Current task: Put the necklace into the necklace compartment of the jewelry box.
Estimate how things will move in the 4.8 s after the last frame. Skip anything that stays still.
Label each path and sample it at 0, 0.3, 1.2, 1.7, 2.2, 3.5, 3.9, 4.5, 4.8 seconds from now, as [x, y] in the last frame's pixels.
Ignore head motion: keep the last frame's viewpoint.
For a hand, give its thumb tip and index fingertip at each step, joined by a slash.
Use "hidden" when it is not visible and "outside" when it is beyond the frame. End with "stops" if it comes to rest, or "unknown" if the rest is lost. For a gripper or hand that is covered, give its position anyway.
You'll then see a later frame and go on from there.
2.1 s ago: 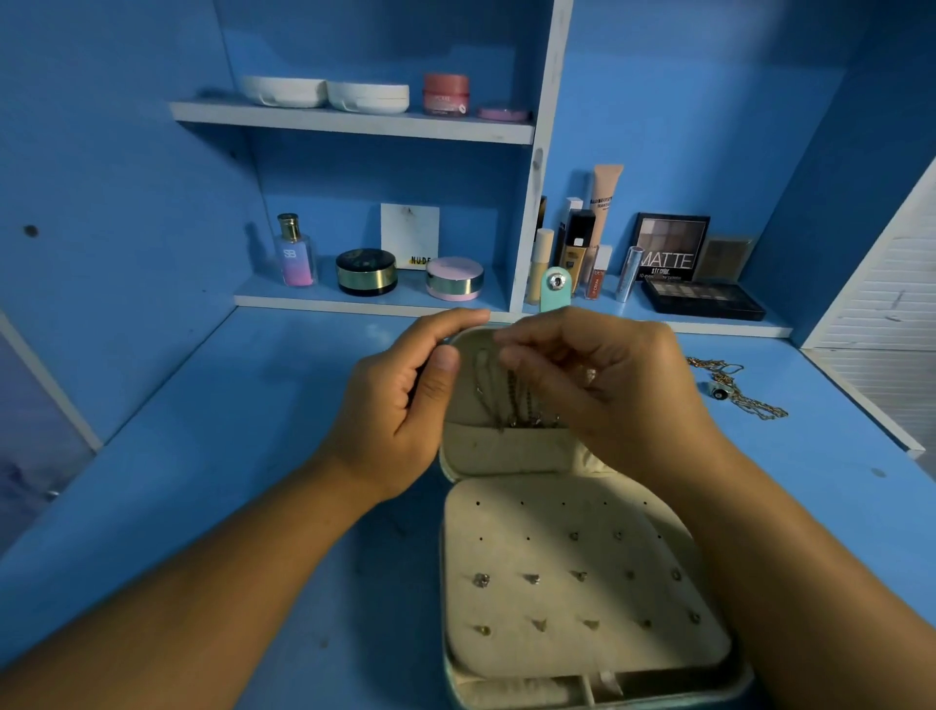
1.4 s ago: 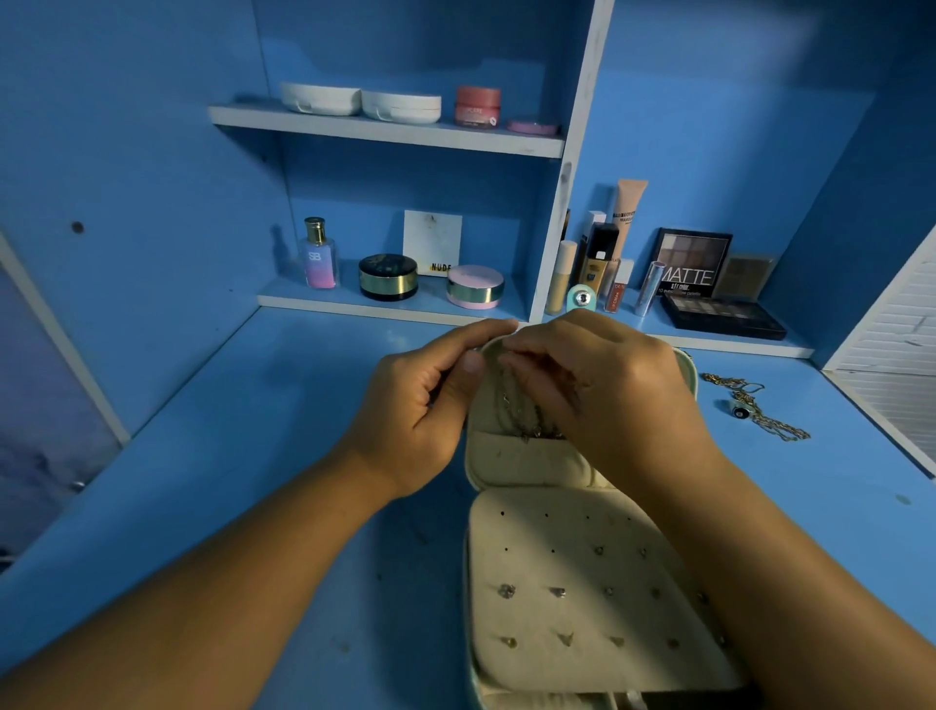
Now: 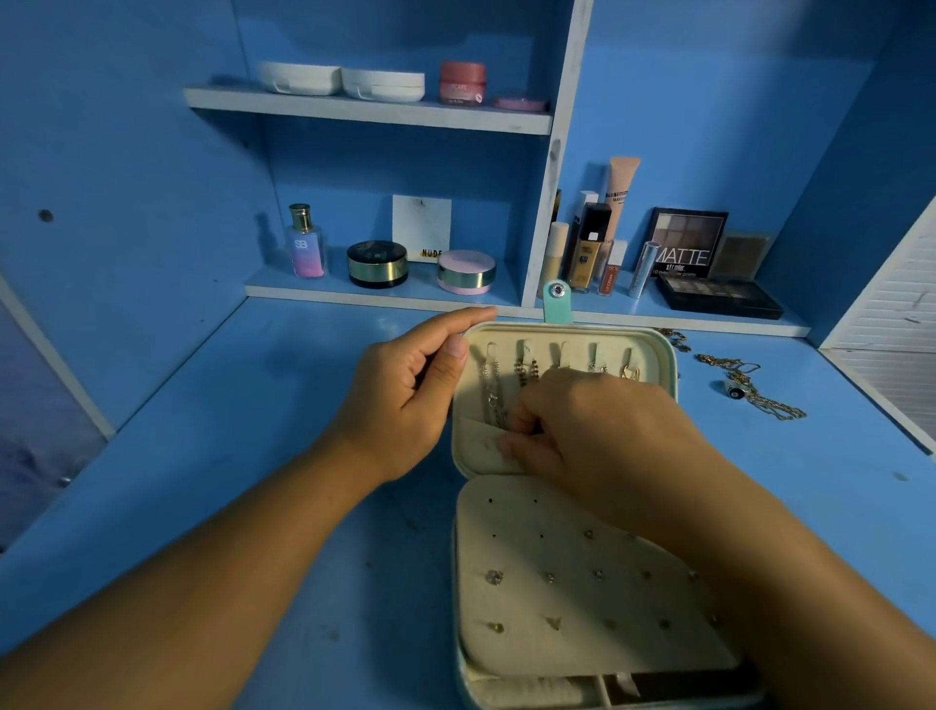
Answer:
mint green jewelry box: [576, 512] [575, 513] [576, 516] [572, 513] [571, 496] [577, 510] [576, 509] [600, 511] [600, 511]
gold chain necklace: [673, 338] [673, 338] [673, 338] [673, 338] [673, 338] [673, 338] [683, 339] [679, 318] [627, 360]
left hand: [457, 334]/[487, 300] [457, 333]/[487, 302] [457, 337]/[482, 304] [451, 346]/[484, 341] [446, 360]/[467, 362] [476, 370]/[486, 376] [478, 368]/[487, 377] [514, 360]/[521, 350] [568, 387]/[562, 343]
right hand: [489, 423]/[514, 430] [497, 433]/[514, 431] [505, 431]/[512, 385] [605, 357]/[605, 339] [601, 388]/[593, 364] [688, 350]/[689, 333] [705, 349]/[690, 363] [701, 260]/[699, 244] [614, 321]/[610, 301]

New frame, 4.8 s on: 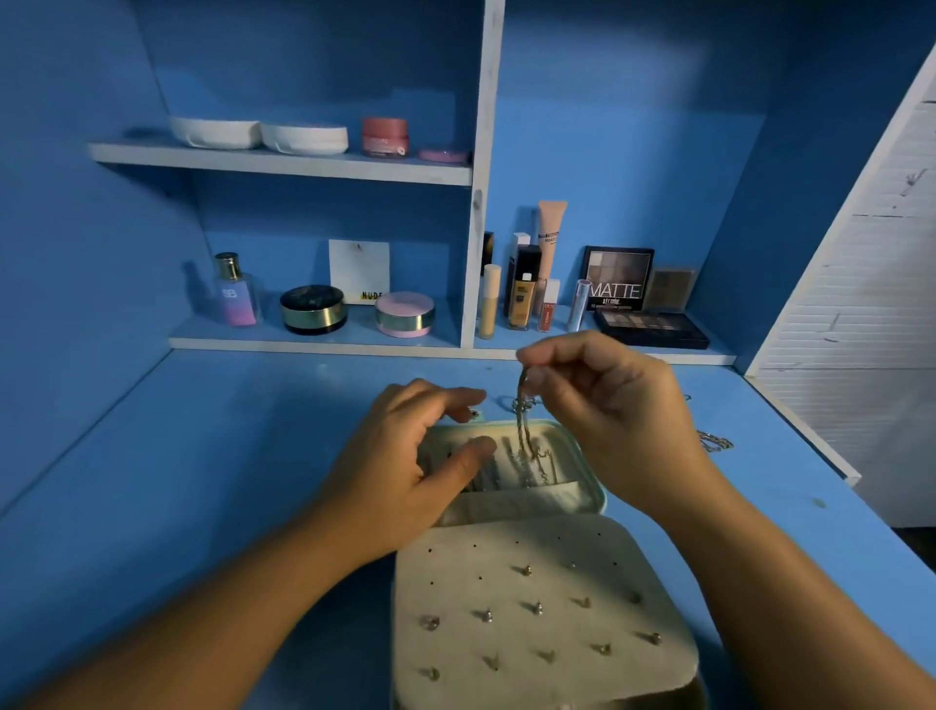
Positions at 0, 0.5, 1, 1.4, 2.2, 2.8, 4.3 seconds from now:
gold chain necklace: [524, 425] [498, 442] [465, 451] [488, 442] [546, 458] [580, 449] [577, 442]
left hand: [488, 441]/[487, 392] [479, 426]/[479, 429] [474, 416]/[482, 414] [462, 398]/[463, 392] [415, 432]/[424, 433] [408, 378]/[428, 370] [408, 371]/[423, 357]
right hand: [529, 374]/[520, 356] [518, 396]/[508, 381] [489, 459]/[470, 428] [505, 422]/[498, 428] [541, 393]/[537, 398] [570, 372]/[563, 367] [585, 388]/[582, 386]

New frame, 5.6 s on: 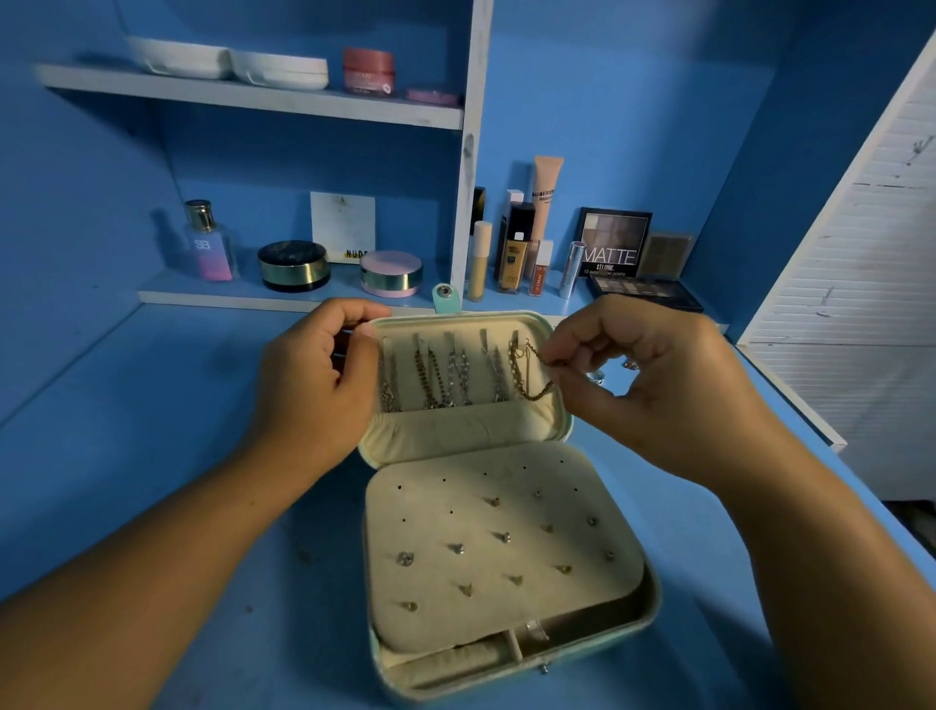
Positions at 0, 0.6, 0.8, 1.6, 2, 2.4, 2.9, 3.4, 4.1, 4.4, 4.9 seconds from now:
mint green jewelry box: [487, 489] [487, 490] [486, 489] [487, 489] [486, 492] [487, 491] [489, 490] [489, 494] [502, 517] [502, 517] [509, 520]
gold chain necklace: [526, 378] [524, 378] [525, 379] [525, 380] [525, 374] [526, 367] [530, 419] stops
gold link necklace with thin ends: hidden hidden hidden hidden hidden hidden hidden [637, 363] [635, 364] [634, 356] [629, 337]
left hand: [368, 318]/[389, 308] [365, 316]/[388, 304] [365, 316]/[388, 307] [367, 320]/[391, 308] [368, 321]/[389, 307] [368, 319]/[391, 304] [371, 322]/[394, 304] [372, 348]/[401, 347] [388, 389]/[415, 389] [419, 402]/[428, 376] [465, 450]/[440, 359]
right hand: [554, 372]/[542, 350] [534, 386]/[535, 379] [537, 390]/[544, 376] [540, 413]/[541, 409] [529, 425]/[529, 407] [521, 433]/[524, 409] [534, 413]/[530, 381] [633, 340]/[631, 334] [627, 351]/[636, 360] [623, 354]/[639, 374] [642, 343]/[641, 355]

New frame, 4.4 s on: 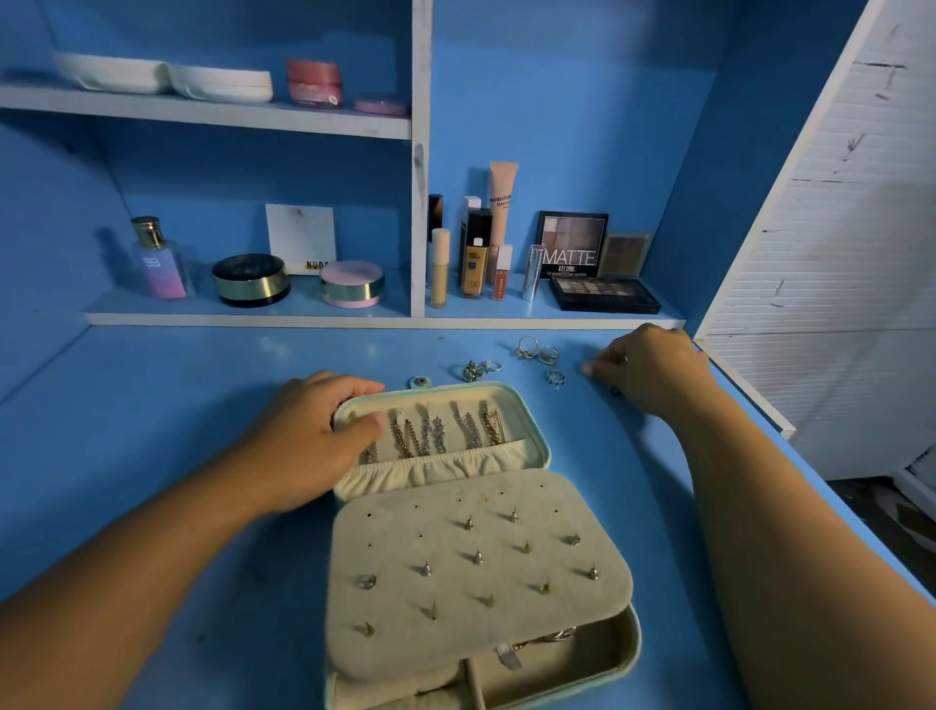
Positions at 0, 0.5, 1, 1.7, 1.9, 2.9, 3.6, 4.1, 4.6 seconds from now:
gold link necklace with thin ends: [593, 355] [584, 338] [572, 313] [460, 333] [467, 344] [423, 400] [444, 390] [440, 408] [440, 410]
left hand: [380, 413]/[389, 386] [423, 460]/[400, 368] [427, 451]/[397, 369] [431, 391]/[439, 404] [392, 367]/[408, 389] [379, 338]/[384, 331] [392, 390]/[398, 384] [408, 413]/[412, 401] [411, 414]/[417, 411]
right hand: [584, 354]/[601, 372] [601, 342]/[601, 354] [599, 244]/[593, 253] [477, 312]/[463, 319] [517, 304]/[508, 305] [423, 405]/[412, 423] [467, 376]/[463, 372] [468, 387]/[468, 390] [472, 385]/[469, 395]

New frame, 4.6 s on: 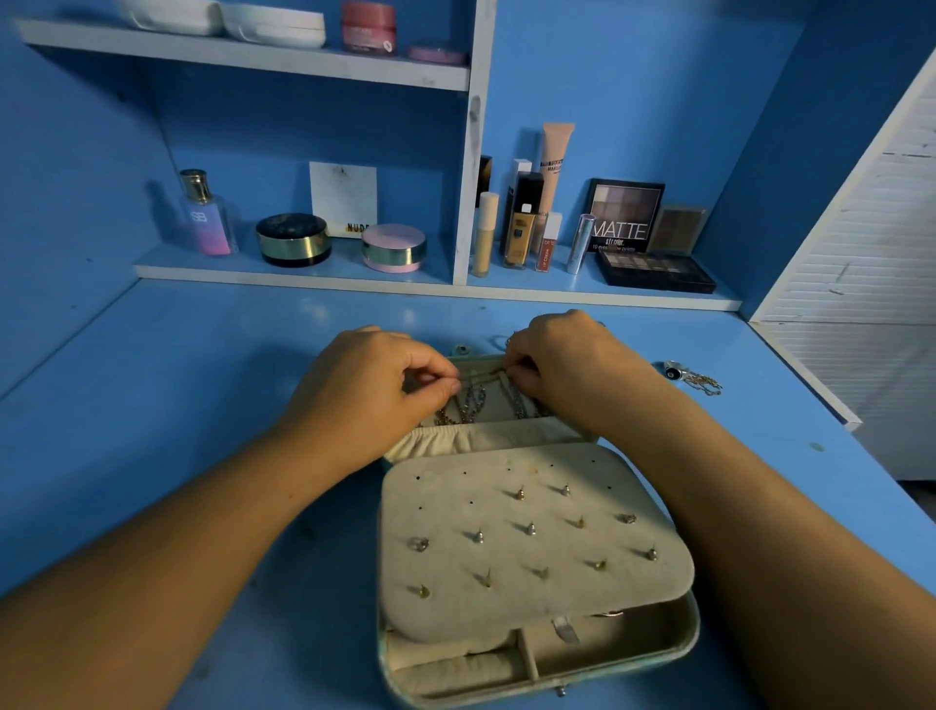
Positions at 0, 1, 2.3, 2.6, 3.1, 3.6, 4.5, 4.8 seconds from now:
mint green jewelry box: [516, 498] [516, 498] [516, 498] [516, 498] [500, 480] [496, 465] stops
gold link necklace with thin ends: [484, 379] [484, 383] [506, 394] [503, 407] [498, 374] [516, 350] [519, 350] [518, 376]
left hand: [457, 381]/[463, 379] [455, 398]/[463, 395] [490, 414]/[498, 390] [448, 374]/[438, 335] [409, 325]/[414, 301] [446, 352]/[425, 263] [449, 366]/[418, 268] [454, 363]/[418, 265]
right hand: [517, 355]/[513, 366] [510, 362]/[501, 361] [512, 414]/[484, 376] [533, 402]/[522, 400] [559, 331]/[550, 315] [517, 392]/[522, 371] [531, 413]/[530, 406] [524, 413]/[499, 368]

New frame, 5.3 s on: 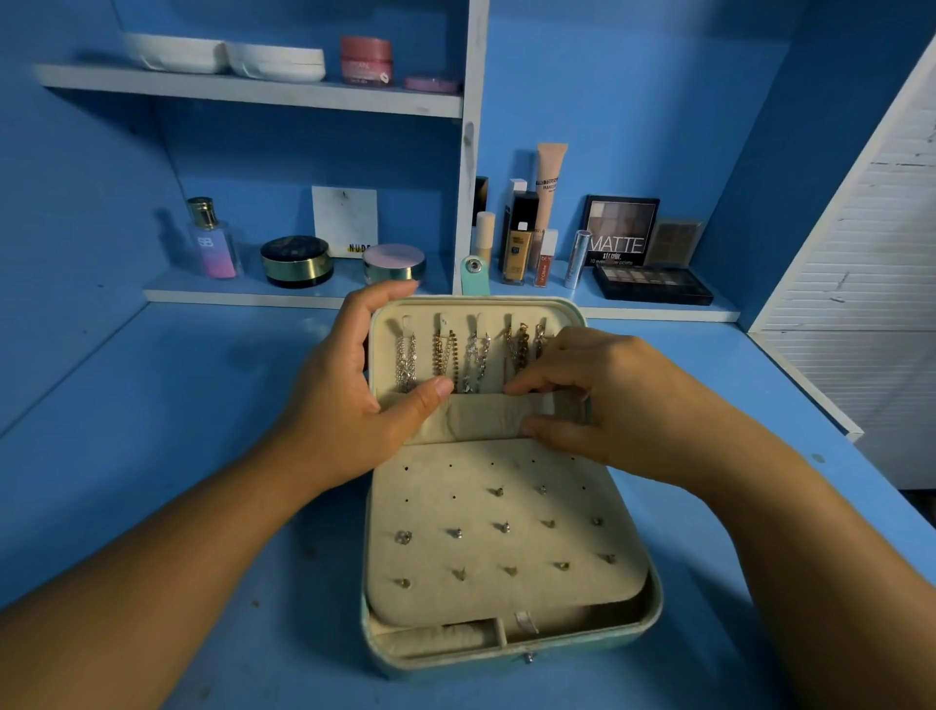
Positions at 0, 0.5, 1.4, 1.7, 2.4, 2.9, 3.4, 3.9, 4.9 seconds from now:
mint green jewelry box: [491, 483] [494, 486] [502, 494] stops
thin chain necklace with pendant: [699, 394] [699, 394] [696, 372] [658, 346] [456, 378] [486, 395] [484, 306] [491, 297] [467, 375]
left hand: [445, 386]/[416, 290] [448, 411]/[414, 334] [450, 433]/[418, 369] [453, 433]/[417, 365] [493, 419]/[496, 381] [493, 397]/[498, 392] [441, 346]/[437, 356] [452, 379]/[437, 349] [452, 344]/[460, 337]
right hand: [523, 425]/[501, 385] [644, 344]/[633, 340] [706, 362]/[705, 380] [668, 304]/[662, 302] [473, 370]/[462, 338] [480, 352]/[467, 314] [552, 303]/[533, 277] [584, 278]/[570, 255] [444, 405]/[430, 394]

